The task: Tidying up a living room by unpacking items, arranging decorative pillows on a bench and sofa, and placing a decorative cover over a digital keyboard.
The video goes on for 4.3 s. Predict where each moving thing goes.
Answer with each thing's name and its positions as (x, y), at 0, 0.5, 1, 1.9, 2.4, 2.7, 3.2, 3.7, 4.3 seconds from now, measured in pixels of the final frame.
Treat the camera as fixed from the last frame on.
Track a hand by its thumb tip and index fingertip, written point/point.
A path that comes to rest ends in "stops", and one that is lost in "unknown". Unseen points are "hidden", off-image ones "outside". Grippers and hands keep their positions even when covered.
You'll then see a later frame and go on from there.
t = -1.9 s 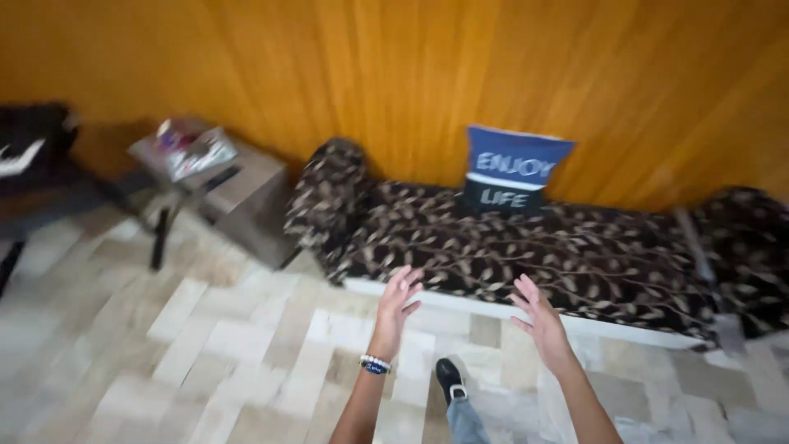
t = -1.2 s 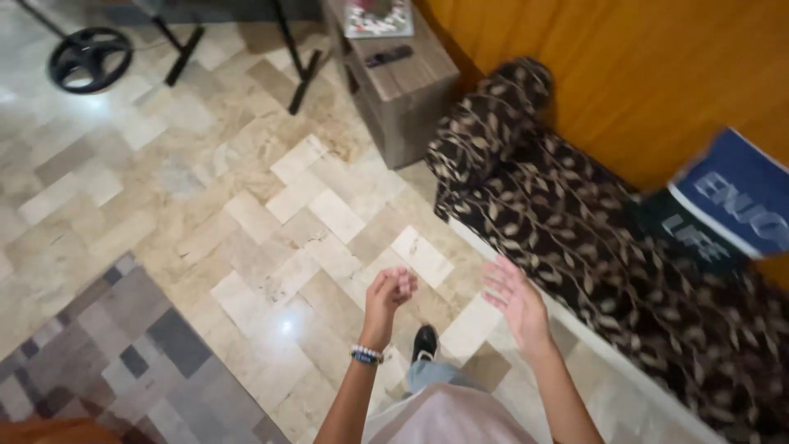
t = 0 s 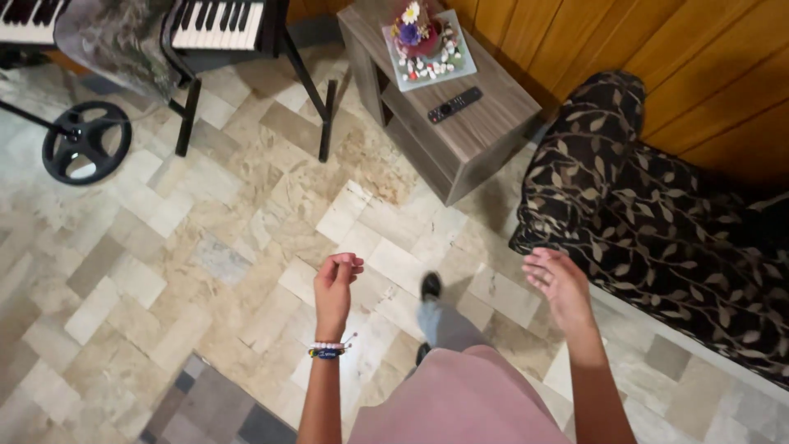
square glass plate with flowers and pebbles: (428, 51) (428, 51) (428, 51) (428, 51) (444, 25) (445, 25) (445, 31) (443, 40) (443, 48)
left hand: (346, 257)/(354, 258) (275, 139)/(281, 137) (311, 25)/(319, 33) (393, 12)/outside (395, 17)/(396, 2) (397, 17)/(397, 1) (398, 17)/outside (400, 24)/(393, 3) (402, 23)/(393, 3)
right hand: (545, 257)/(542, 252) (478, 92)/(475, 92) (449, 84)/(448, 87) (430, 78)/(433, 82) (430, 79)/(431, 81) (435, 70)/(437, 72) (441, 65)/(444, 68) (447, 64)/(449, 66) (447, 61)/(450, 66)

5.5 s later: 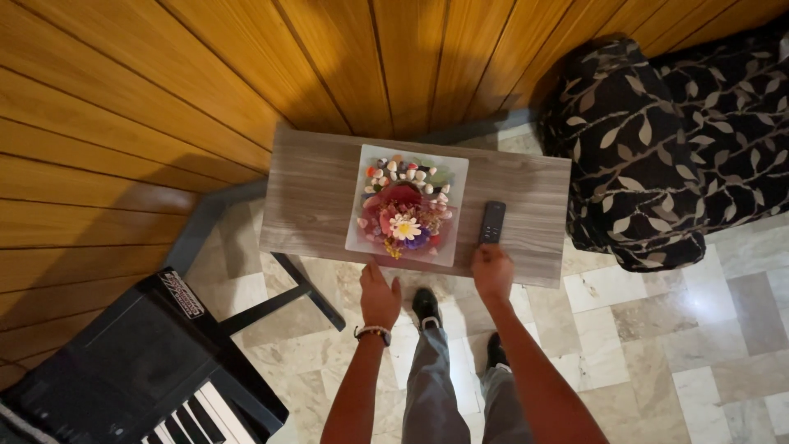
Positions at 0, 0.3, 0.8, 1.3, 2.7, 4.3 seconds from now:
gray wooden side table: (417, 207) (417, 207) (417, 207) (417, 207) (407, 202) (415, 189)
left hand: (399, 282)/(373, 262) (410, 286)/(384, 265) (449, 296)/(439, 294) (524, 278)/(516, 279) (548, 280)/(539, 282) (577, 265)/(572, 263)
right hand: (481, 252)/(480, 251) (479, 261)/(506, 257) (522, 269)/(533, 275) (598, 268)/(589, 271) (568, 179)/(567, 161) (570, 146)/(576, 120)

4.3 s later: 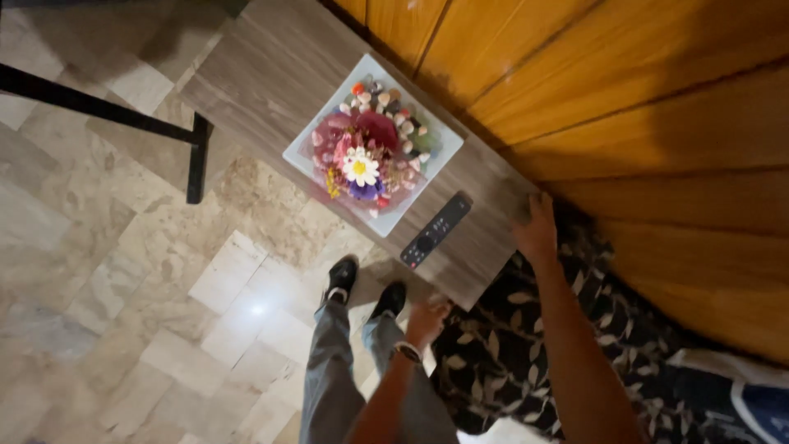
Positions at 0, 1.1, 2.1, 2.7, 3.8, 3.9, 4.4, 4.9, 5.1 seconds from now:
gray wooden side table: (364, 148) (445, 168) (435, 155) (312, 109) stops
left hand: (443, 314)/(441, 309) (328, 159)/(322, 172) (317, 167)/(323, 168) (366, 294)/(368, 286) outside outside outside outside outside
right hand: (510, 215)/(533, 197) (563, 281)/(567, 291) (557, 266)/(563, 270) (484, 317)/(496, 311) outside outside outside outside outside

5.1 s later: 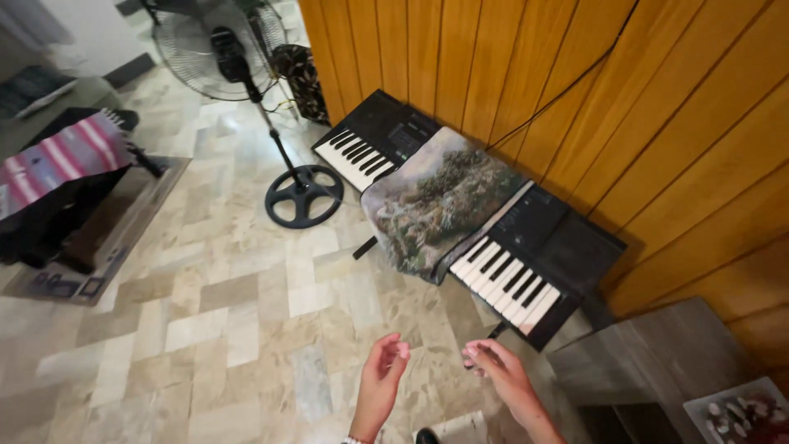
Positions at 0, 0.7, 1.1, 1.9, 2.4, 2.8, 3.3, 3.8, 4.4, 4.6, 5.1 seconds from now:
black digital keyboard with stand and cloth cover: (449, 201) (449, 201) (449, 201) (449, 201) (474, 205) (476, 203) (483, 197) (481, 195) (479, 192) (481, 192) (484, 188)
left hand: (404, 357)/(401, 338) (387, 233)/(400, 233) (376, 162)/(390, 165) (416, 121)/(421, 117) (388, 92)/(383, 105) (390, 96)/(378, 114) (395, 88)/(374, 109) (395, 90)/(378, 112) (391, 91)/(371, 113) (388, 96)/(366, 118) (391, 94)/(371, 113)
right hand: (476, 352)/(467, 351) (464, 255)/(461, 256) (483, 241)/(478, 240) (607, 220)/(605, 221) (671, 275)/(658, 301) (678, 258)/(675, 282) (694, 264)/(690, 290) (701, 261)/(689, 290) (708, 237)/(698, 256) (704, 222)/(693, 248) (708, 223)/(701, 255)

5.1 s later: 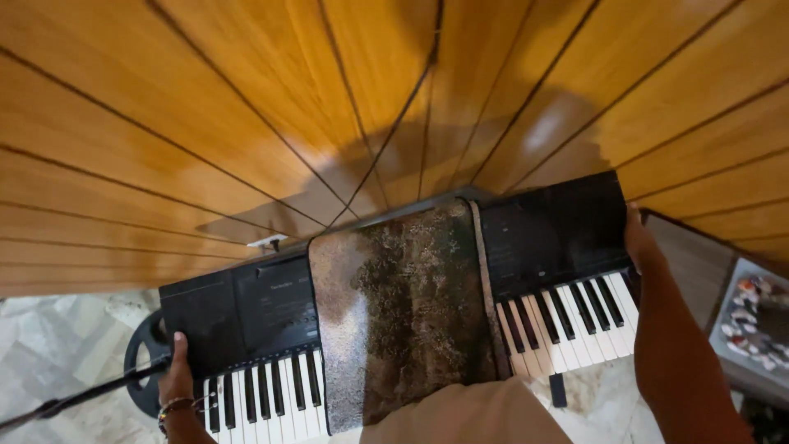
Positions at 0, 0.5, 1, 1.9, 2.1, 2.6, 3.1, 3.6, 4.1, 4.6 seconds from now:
black digital keyboard with stand and cloth cover: (402, 318) (404, 319) (411, 319) (413, 328) (412, 329) (406, 334) (398, 335) (404, 331) (406, 335) (412, 330)
left hand: (178, 337)/(176, 368) (181, 318)/(179, 354) (188, 312)/(186, 349) (186, 312)/(178, 344) (186, 307)/(180, 339) (184, 314)/(181, 350) (186, 306)/(181, 350) (190, 309)/(197, 349) (195, 309)/(203, 340) (200, 328)/(199, 343)
right hand: (637, 207)/(635, 224) (658, 239)/(653, 253) (669, 250)/(658, 266) (663, 270)/(662, 267) (659, 278)/(662, 266) (647, 286)/(657, 278) (647, 291)/(655, 270) (674, 274)/(667, 306) (680, 293)/(684, 291) (683, 307)/(672, 333)

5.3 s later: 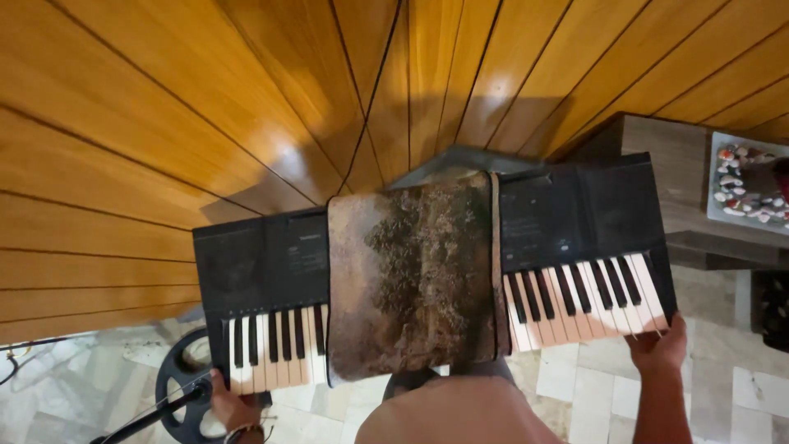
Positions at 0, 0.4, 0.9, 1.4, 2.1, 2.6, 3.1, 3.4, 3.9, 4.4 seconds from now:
black digital keyboard with stand and cloth cover: (422, 275) (406, 285) (410, 292) stops
left hand: (238, 387)/(218, 372) (208, 412)/(230, 395) outside outside outside outside outside outside outside outside
right hand: (678, 316)/(659, 306) (631, 341)/(608, 333) (609, 437)/(584, 417) outside outside outside outside outside outside outside

